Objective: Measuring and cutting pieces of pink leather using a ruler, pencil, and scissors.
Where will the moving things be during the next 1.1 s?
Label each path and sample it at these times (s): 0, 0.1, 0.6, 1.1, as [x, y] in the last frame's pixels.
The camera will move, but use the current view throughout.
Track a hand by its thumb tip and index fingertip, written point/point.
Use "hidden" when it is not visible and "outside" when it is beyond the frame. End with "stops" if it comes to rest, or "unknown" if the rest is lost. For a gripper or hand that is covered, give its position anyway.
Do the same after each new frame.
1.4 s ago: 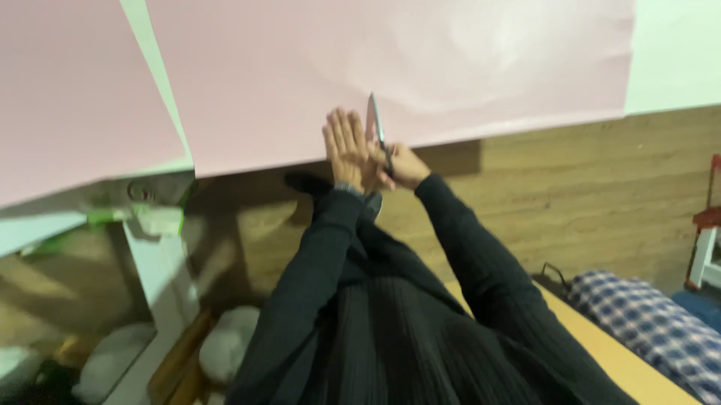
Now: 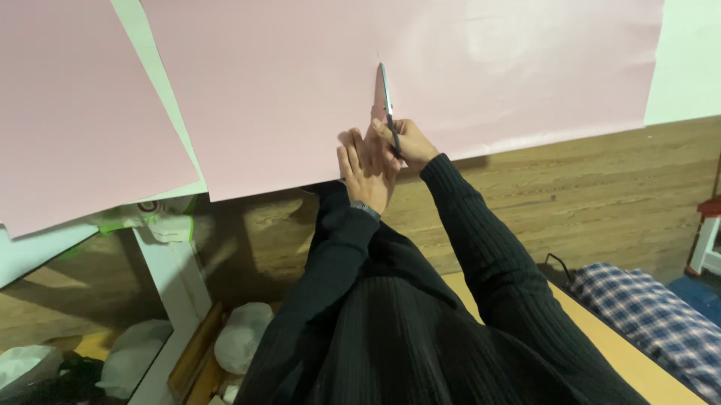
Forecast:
black-handled metal scissors: [390, 110] [390, 106] [391, 85] [388, 55]
right hand: [376, 121]/[384, 147] [377, 118]/[384, 142] [377, 97]/[385, 118] [373, 67]/[382, 90]

